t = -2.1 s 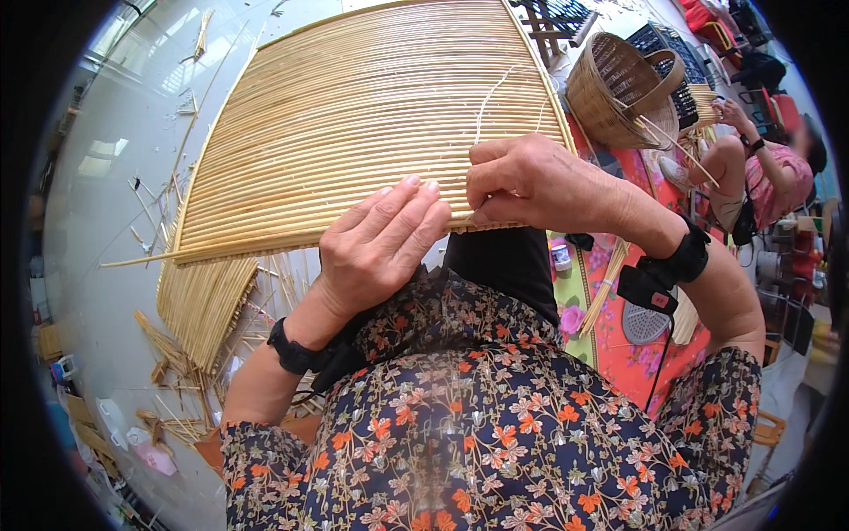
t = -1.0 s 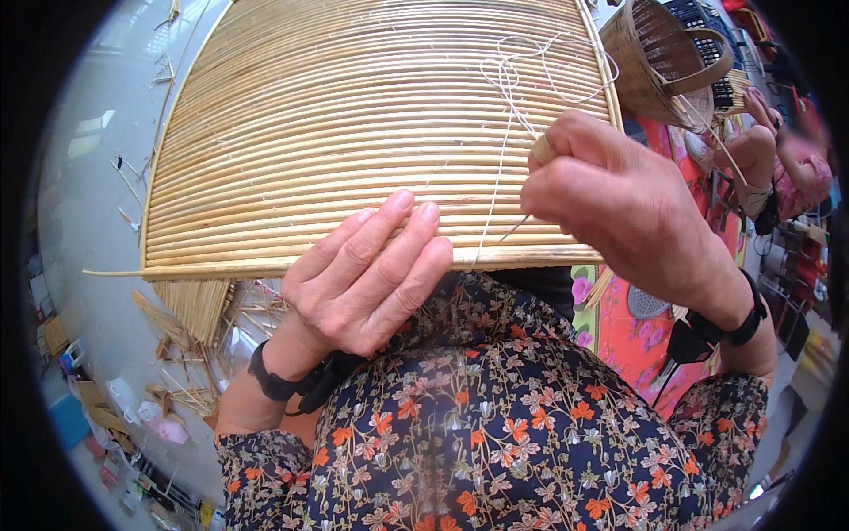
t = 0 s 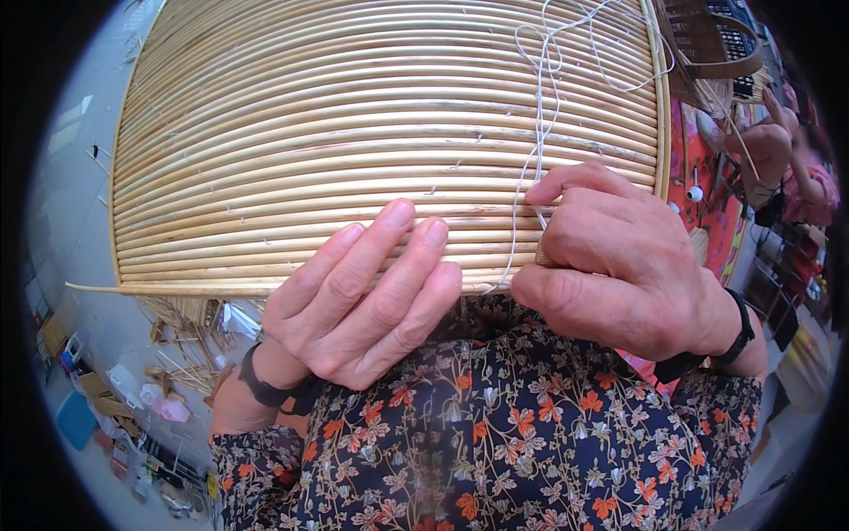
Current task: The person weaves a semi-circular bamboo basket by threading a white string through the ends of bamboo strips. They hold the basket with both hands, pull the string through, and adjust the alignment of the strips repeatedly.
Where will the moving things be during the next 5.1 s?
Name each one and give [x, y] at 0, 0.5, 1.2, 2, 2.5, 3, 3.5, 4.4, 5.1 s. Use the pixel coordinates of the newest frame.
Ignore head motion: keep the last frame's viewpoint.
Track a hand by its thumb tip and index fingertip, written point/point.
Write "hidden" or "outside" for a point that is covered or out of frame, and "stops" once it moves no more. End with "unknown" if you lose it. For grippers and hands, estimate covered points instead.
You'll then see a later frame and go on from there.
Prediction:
woven bamboo stick panel: [382, 117] [383, 126] [383, 134] [305, 106] [340, 137] [339, 155] [349, 176] [320, 211] [329, 239]
white string with needle: [545, 86] [543, 95] [553, 105] [488, 214] [509, 151] [445, 114] [462, 136] [420, 173] [410, 187]
left hand: [419, 278]/[442, 264] [419, 291]/[435, 270] [418, 298]/[430, 280] [423, 239]/[409, 186] [406, 218]/[449, 134] [380, 204]/[408, 142] [421, 232]/[426, 183] [346, 268]/[351, 208] [352, 296]/[356, 241]
right hand: [530, 298]/[532, 283] [533, 329]/[524, 303] [544, 341]/[524, 307] [512, 206]/[513, 194] [534, 172]/[516, 158] [490, 152]/[462, 145] [510, 184]/[517, 179] [449, 216]/[428, 215] [448, 257]/[407, 249]

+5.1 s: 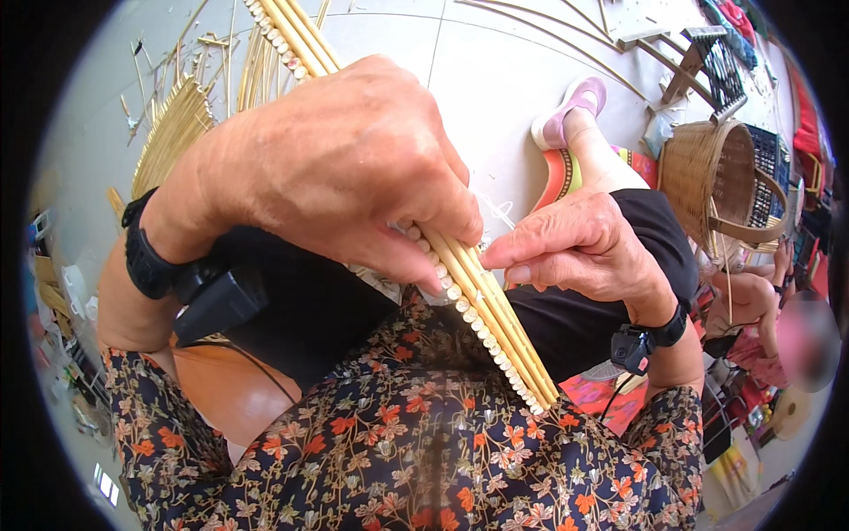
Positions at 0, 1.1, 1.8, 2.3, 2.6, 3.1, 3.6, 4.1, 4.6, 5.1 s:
woven bamboo stick panel: [424, 226] [447, 226] [455, 226] [462, 239] [467, 235] [446, 174] [535, 55] [617, 105] [643, 128] [684, 113]
white string with needle: [499, 212] hidden hidden hidden [518, 272] [559, 220] [599, 165] [633, 113] [611, 114] [601, 82]
left hand: [423, 286]/[453, 238] [438, 282]/[461, 237] [437, 265]/[456, 232] [440, 247]/[450, 225] [436, 247]/[451, 224] [449, 221]/[456, 185] [490, 85]/[519, 28] [595, 215]/[639, 183] [598, 218]/[650, 199] [625, 156]/[686, 135]
right hand: [507, 280]/[476, 262] [519, 270]/[517, 267] [521, 264]/[521, 256] [515, 272]/[518, 261] [515, 318]/[516, 222] [532, 283]/[596, 162] [669, 169]/[718, 125] [680, 259]/[716, 248] [602, 251]/[605, 218] [554, 258]/[558, 254]

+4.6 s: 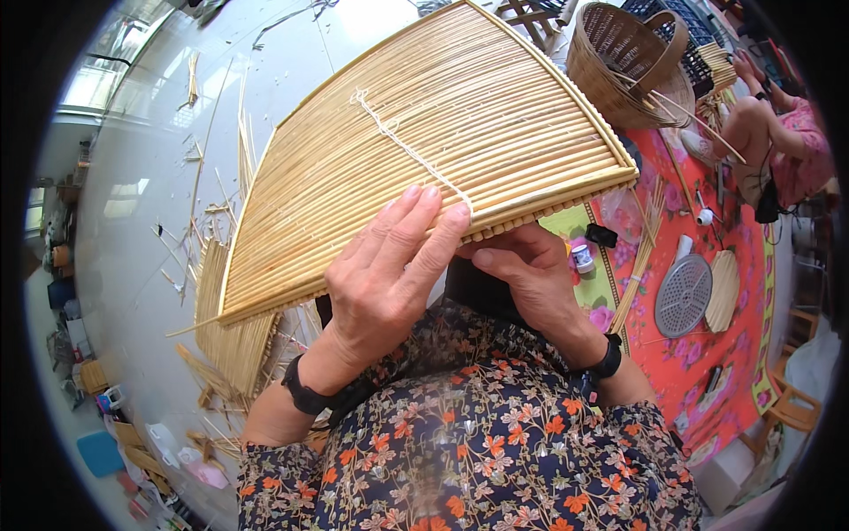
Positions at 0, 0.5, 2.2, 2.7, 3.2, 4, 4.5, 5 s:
woven bamboo stick panel: [414, 153] [414, 119] [394, 145] [396, 145] [407, 142] [426, 130] stops
white string with needle: [409, 149] [401, 121] [532, 234] [532, 232] [516, 254] [507, 243] [492, 249] [481, 259]
left hand: [434, 243]/[454, 203] [400, 198]/[410, 148] [435, 234]/[454, 203] [445, 236]/[448, 208] [449, 241]/[458, 214] [452, 247]/[447, 201] [430, 245]/[429, 224] [443, 244]/[447, 228]
right hand: [474, 255]/[467, 225] [457, 276]/[456, 272] [572, 210]/[574, 222] [545, 250]/[542, 251] [539, 290]/[539, 291] [543, 257]/[531, 259] [504, 255]/[497, 262] [478, 258]/[468, 268]

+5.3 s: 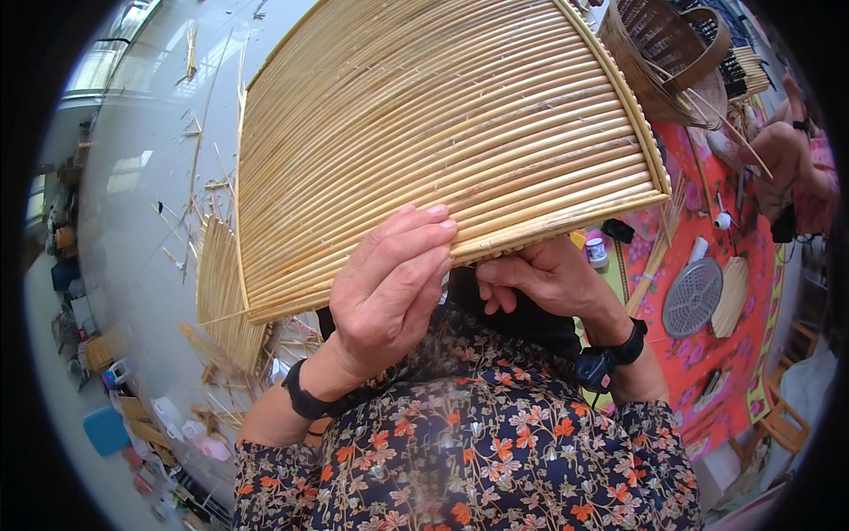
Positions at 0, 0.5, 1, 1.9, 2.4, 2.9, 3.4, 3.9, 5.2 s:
woven bamboo stick panel: [427, 133] [397, 145] [388, 148] [387, 149] [390, 152] [387, 154] [391, 152] [401, 135] [361, 50]
white string with needle: [479, 272] [468, 280] [496, 265] hidden hidden hidden hidden [514, 225] [335, 119]
left hand: [443, 256]/[449, 242] [391, 282]/[392, 259] [403, 281]/[403, 262] [405, 284]/[400, 268] [409, 280]/[401, 272] [428, 281]/[410, 269] [408, 257]/[398, 259] [368, 243]/[334, 209] [280, 141]/[246, 121]
right hand: [478, 266]/[469, 274] [475, 279]/[472, 285] [514, 262]/[497, 254] [507, 238]/[495, 247] [504, 238]/[492, 256] [498, 237]/[486, 251] [531, 251]/[494, 256] [549, 229]/[534, 208] [355, 135]/[356, 111]

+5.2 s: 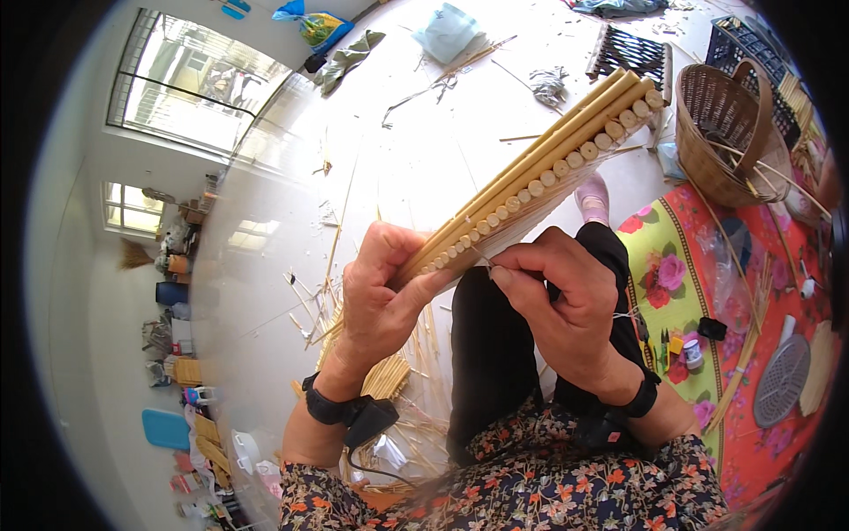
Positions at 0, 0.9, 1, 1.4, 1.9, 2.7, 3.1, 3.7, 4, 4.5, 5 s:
woven bamboo stick panel: [497, 210] [502, 216] [502, 216] [541, 246] [546, 275] [544, 272] [542, 275] [538, 283] stops
white string with needle: [486, 262] [492, 265] [492, 265] [526, 313] [559, 360] [571, 365] hidden hidden hidden hidden hidden
left hand: [446, 267]/[422, 250] [453, 274]/[430, 252] [454, 275]/[431, 253] [485, 309]/[463, 281] [521, 353]/[507, 326] [526, 356]/[525, 325] [527, 364]/[526, 333] [527, 370]/[523, 344] [526, 370]/[520, 345] [533, 369]/[529, 342] [531, 369]/[529, 347]
right hand: [497, 273]/[499, 258] [504, 275]/[504, 263] [505, 275]/[505, 263] [537, 308]/[532, 299] [574, 355]/[566, 350] [587, 359]/[576, 349] [583, 364]/[575, 357] [581, 372]/[575, 365] [586, 374]/[577, 366] [585, 365]/[577, 353] [590, 370]/[579, 360]

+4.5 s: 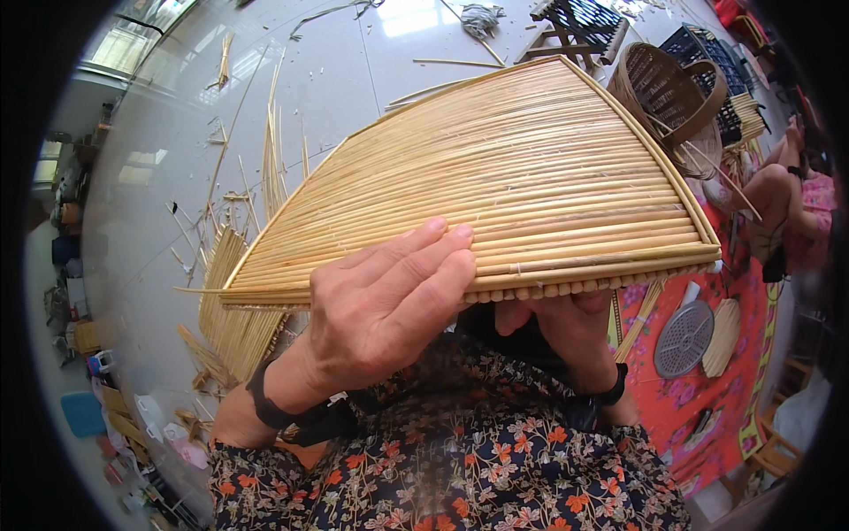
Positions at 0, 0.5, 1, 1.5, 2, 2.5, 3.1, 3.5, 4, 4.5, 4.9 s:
woven bamboo stick panel: [475, 182] [474, 183] [473, 184] [475, 184] [481, 185] [490, 191] [493, 189] [485, 190] [486, 189] [496, 184] [480, 145]
white string with needle: hidden hidden hidden hidden hidden hidden [492, 303] [495, 297] [499, 290] [503, 283] [478, 209]
left hand: [460, 289]/[465, 251] [457, 288]/[463, 258] [454, 288]/[464, 261] [457, 289]/[464, 257] [452, 287]/[464, 257] [444, 272]/[457, 241] [442, 272]/[462, 245] [446, 275]/[462, 252] [450, 282]/[464, 249] [434, 263]/[452, 222] [387, 202]/[387, 143]
right hand: [520, 287]/[509, 273] [524, 293]/[511, 281] [518, 303]/[508, 283] [520, 301]/[512, 282] [522, 298]/[512, 284] [528, 296]/[519, 277] [521, 282]/[499, 270] [519, 288]/[502, 270] [509, 288]/[502, 279] [528, 301]/[519, 306] [504, 239]/[497, 243]

